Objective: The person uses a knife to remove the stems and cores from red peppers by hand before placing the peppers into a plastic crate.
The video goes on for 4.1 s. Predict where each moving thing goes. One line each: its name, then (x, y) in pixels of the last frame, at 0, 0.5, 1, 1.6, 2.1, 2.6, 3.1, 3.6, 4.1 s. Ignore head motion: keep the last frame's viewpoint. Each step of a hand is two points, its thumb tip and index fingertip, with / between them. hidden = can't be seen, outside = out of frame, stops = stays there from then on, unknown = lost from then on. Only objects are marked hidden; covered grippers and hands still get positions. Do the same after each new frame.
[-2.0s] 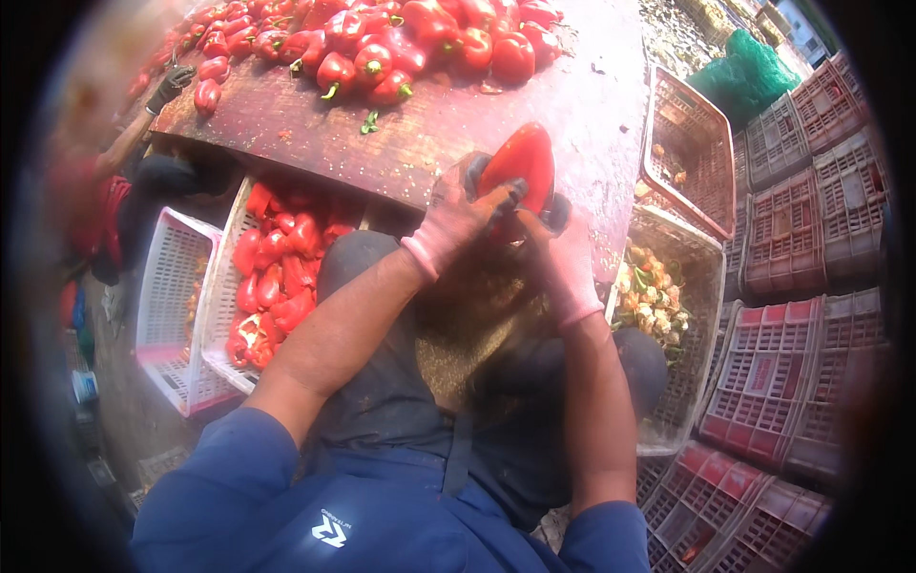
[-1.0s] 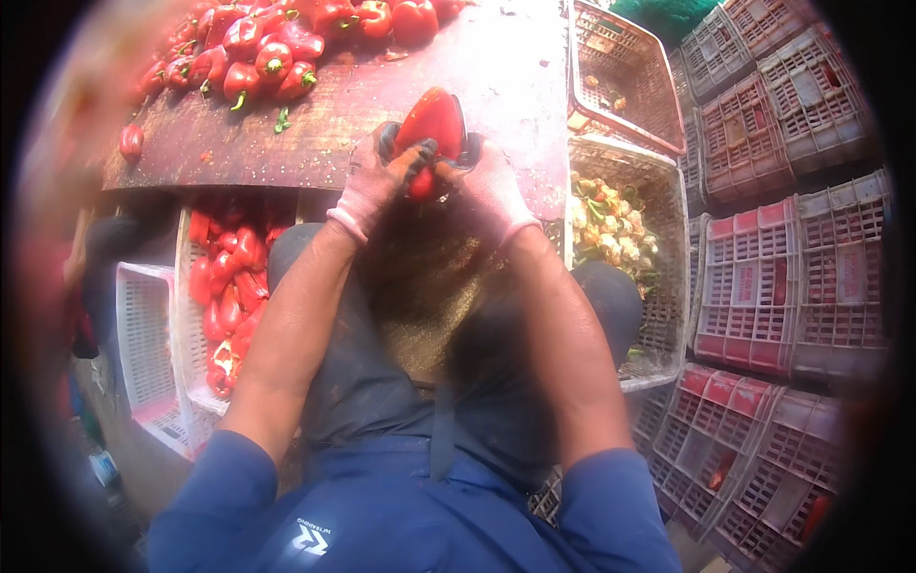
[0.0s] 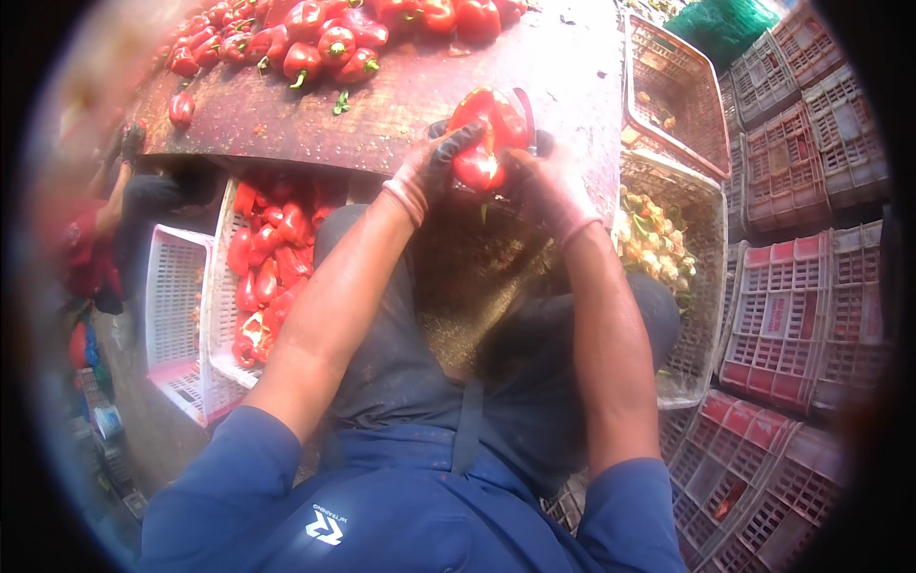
red pepper: (485, 138) (487, 129) (485, 123) (503, 118) (492, 124) (470, 126) (459, 112) (303, 172) (238, 331)
curved knife: (530, 126) (530, 117) (537, 115) (535, 123) (533, 130) (546, 127) (483, 132) (384, 148) (293, 274)
red pepper slice: hidden hidden hidden hidden hidden (525, 123) (531, 128) (364, 160) hidden
pepper core with stem: hidden hidden hidden hidden hidden (474, 154) (471, 144) (327, 223) (253, 343)
left hand: (478, 126)/(485, 117) (484, 138)/(473, 128) (484, 125)/(485, 117) (497, 128)/(482, 121) (486, 120)/(478, 121) (444, 102)/(468, 97) (456, 103)/(470, 89) (291, 170)/(305, 154) (225, 334)/(229, 312)
right hand: (507, 150)/(514, 150) (503, 144)/(508, 137) (503, 135)/(517, 133) (501, 146)/(516, 144) (498, 147)/(503, 150) (507, 147)/(513, 143) (510, 132)/(511, 133) (360, 208)/(373, 186) (279, 304)/(307, 286)

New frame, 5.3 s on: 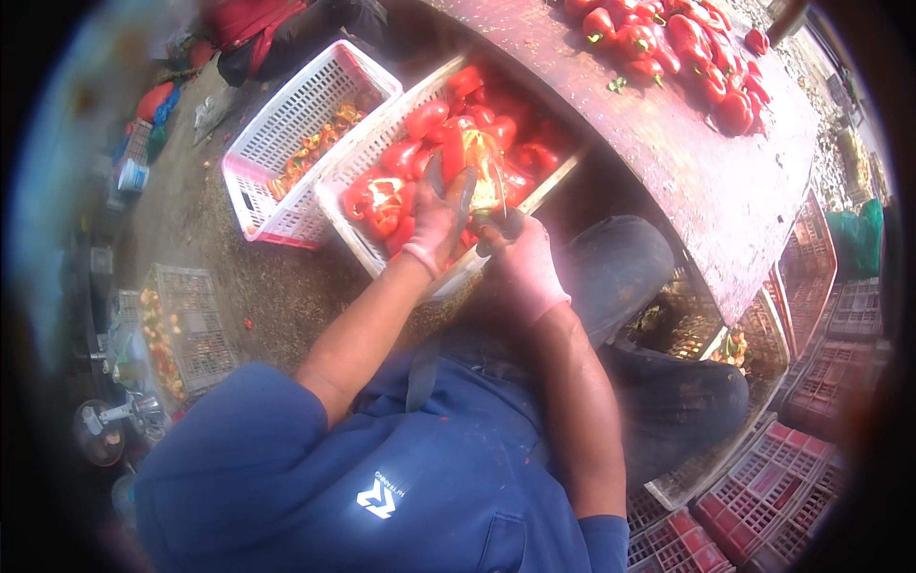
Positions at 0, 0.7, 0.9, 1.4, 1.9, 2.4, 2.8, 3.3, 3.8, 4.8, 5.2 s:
red pepper: (472, 163) (480, 168) (478, 168) (474, 164) (465, 157) (408, 141) (365, 166) (376, 189) (391, 173) stops
pepper core with stem: (484, 193) (481, 199) (483, 198) (484, 195) (482, 191) (487, 201) (486, 199) (485, 201) (475, 211) (470, 202) (469, 226)
left hand: (470, 168)/(460, 148) (469, 181)/(456, 150) (464, 181)/(454, 157) (470, 172)/(470, 159) (460, 165)/(452, 149) (415, 158)/(395, 133) (366, 171)/(349, 152) (406, 219)/(391, 189) (478, 198)/(480, 193) (479, 206)/(479, 186) (474, 220)/(469, 212)
right hand: (478, 226)/(482, 227) (486, 224)/(480, 233) (487, 219)/(480, 230) (490, 218)/(480, 230) (496, 220)/(484, 230) (491, 224)/(487, 232) (486, 235)/(492, 225) (483, 234)/(488, 225) (471, 238)/(481, 232) (482, 236)/(493, 226) (480, 241)/(493, 229)

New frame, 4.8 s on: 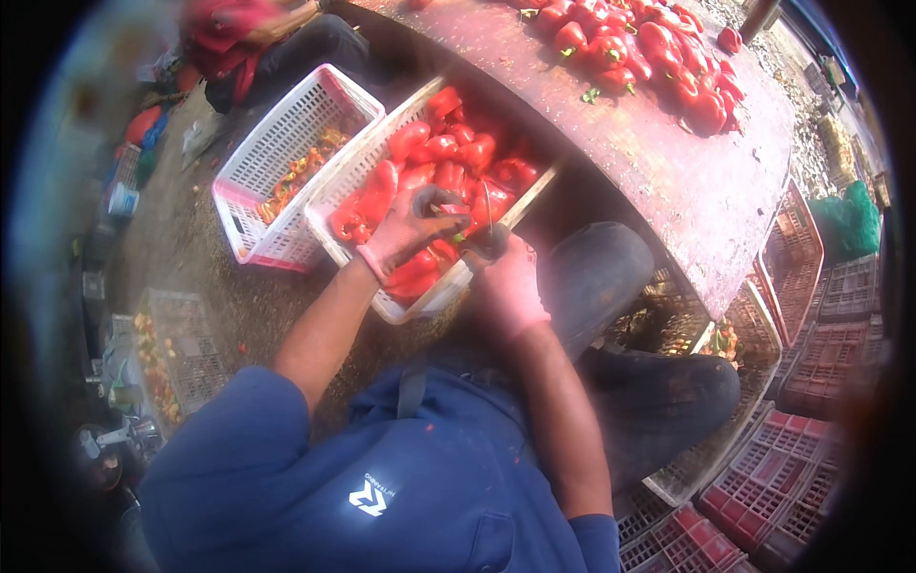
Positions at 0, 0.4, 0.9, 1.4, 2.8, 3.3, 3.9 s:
curved knife: (490, 218) (486, 220) (496, 212) (503, 208) (660, 194) (795, 358) (747, 224)
pepper core with stem: (452, 218) (452, 241) (465, 236) (473, 244) (588, 208) hidden hidden
left hand: (461, 221)/(460, 202) (457, 235)/(452, 228) (462, 220)/(466, 214) (462, 226)/(477, 222) (409, 192)/(408, 188) (479, 206)/(467, 191) (607, 115)/(603, 78)
right hand: (464, 250)/(475, 239) (463, 255)/(475, 243) (476, 236)/(483, 231) (481, 235)/(483, 231) (630, 203)/(612, 195) (776, 345)/(776, 343) (732, 247)/(730, 242)

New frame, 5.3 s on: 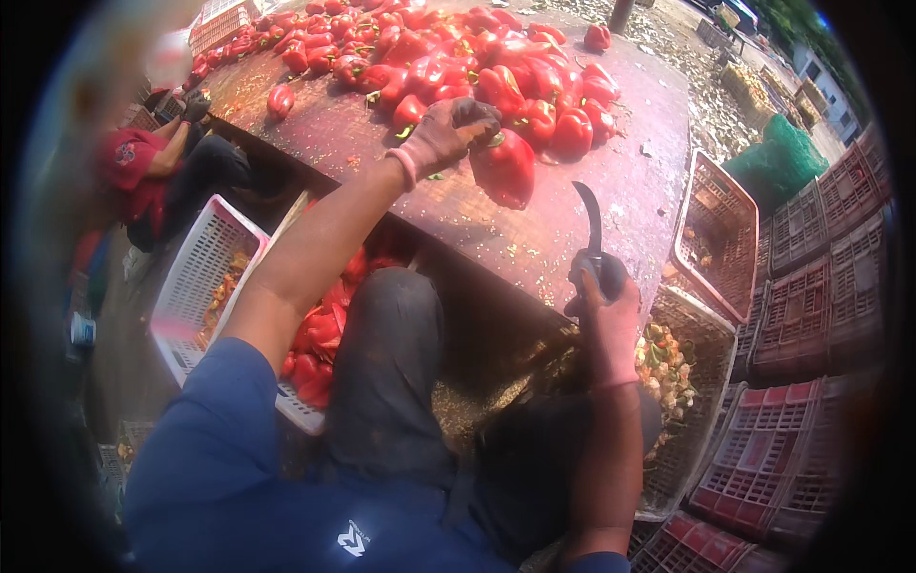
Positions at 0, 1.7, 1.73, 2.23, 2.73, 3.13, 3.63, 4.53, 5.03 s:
curved knife: (594, 233) (570, 257) (570, 259) (563, 270) (547, 280) (562, 292) (598, 266) (586, 279) (572, 273)
red pepper: (502, 166) (530, 246) (529, 248) (525, 253) (523, 245) (499, 210) (548, 287) (538, 315) (532, 314)
left hand: (493, 126)/(496, 121) (537, 236)/(532, 193) (536, 236)/(533, 194) (539, 241)/(532, 201) (526, 214)/(521, 188) (493, 177)/(490, 160) (558, 273)/(566, 240) (540, 309)/(567, 276) (544, 315)/(556, 275)
right hand: (577, 269)/(586, 260) (556, 293)/(575, 280) (555, 294)/(574, 281) (542, 303)/(564, 297) (527, 317)/(550, 312) (548, 323)/(565, 313) (556, 301)/(571, 286) (547, 328)/(554, 305) (541, 325)/(565, 293)

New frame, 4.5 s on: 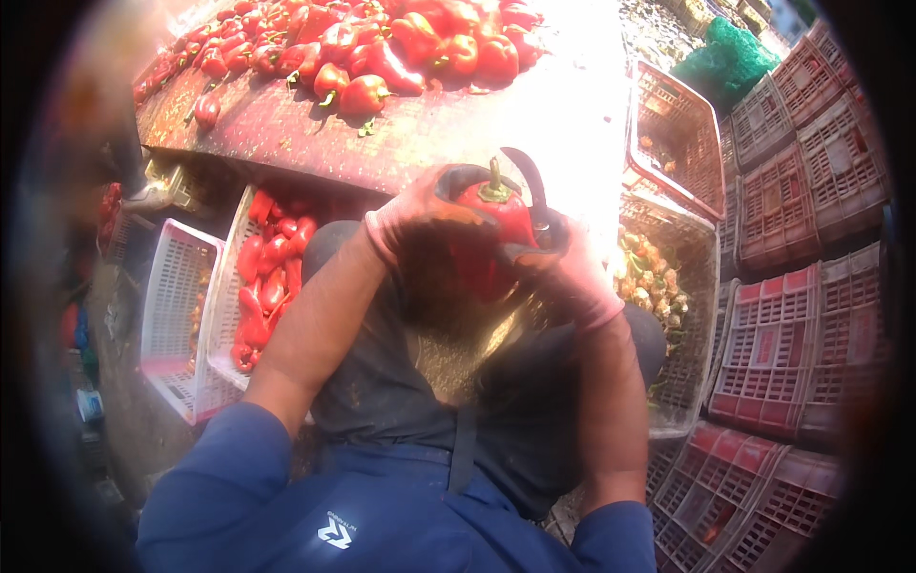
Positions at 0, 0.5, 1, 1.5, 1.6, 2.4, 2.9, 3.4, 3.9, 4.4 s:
curved knife: (535, 191) (521, 190) (515, 199) (516, 200) (517, 203) (560, 184) (596, 211) (729, 252) (709, 207) (551, 162)
red pepper: (490, 235) (487, 238) (486, 257) (488, 257) (487, 259) (493, 233) (552, 190) (661, 228) (621, 220) (520, 204)
left hand: (490, 229)/(514, 192) (500, 238)/(505, 195) (488, 262)/(502, 211) (487, 262)/(496, 214) (486, 268)/(497, 218) (495, 218)/(508, 188) (559, 228)/(557, 164) (657, 230)/(659, 194) (621, 243)/(624, 183) (524, 233)/(513, 156)
right hand: (505, 249)/(509, 225) (500, 250)/(520, 213) (506, 264)/(513, 232) (505, 259)/(514, 232) (504, 265)/(511, 236) (526, 218)/(538, 211) (571, 188)/(562, 199) (694, 273)/(695, 256) (670, 252)/(686, 232) (537, 200)/(542, 190)

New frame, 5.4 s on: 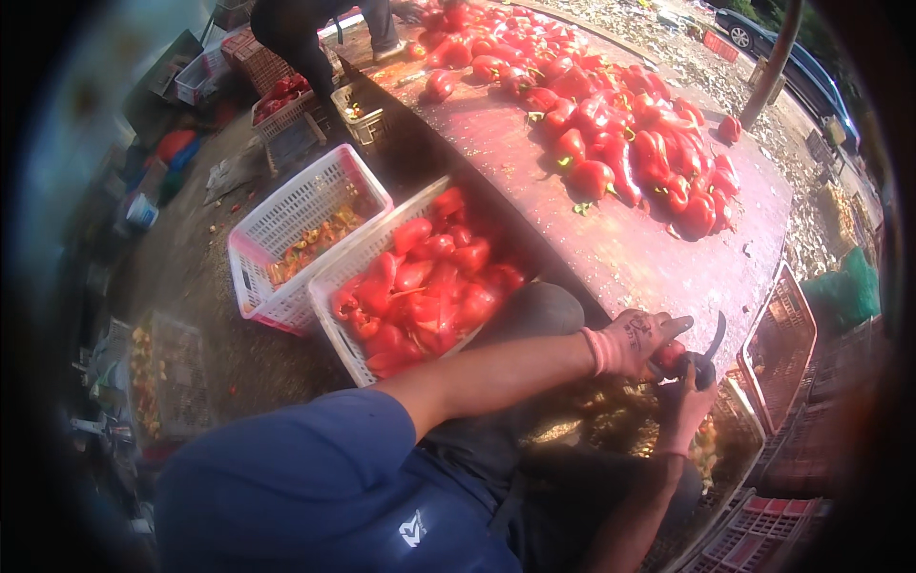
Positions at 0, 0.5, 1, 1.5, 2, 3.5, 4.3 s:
curved knife: (714, 344) (699, 347) (697, 344) (705, 340) (693, 340) (750, 427) (748, 390)
red pepper: (668, 354) (661, 357) (653, 359) (641, 362) (629, 364) (788, 437) (486, 237)
left hand: (655, 378)/(685, 316) (643, 377)/(675, 329) (644, 375)/(673, 332) (652, 368)/(671, 330) (655, 339)/(662, 328) (779, 472)/(820, 460) (480, 197)/(484, 178)
right hand: (691, 357)/(688, 354) (681, 357)/(672, 359) (674, 355)/(669, 357) (681, 349)/(677, 347) (666, 365)/(675, 347) (777, 420)/(780, 393) (750, 396)/(732, 369)

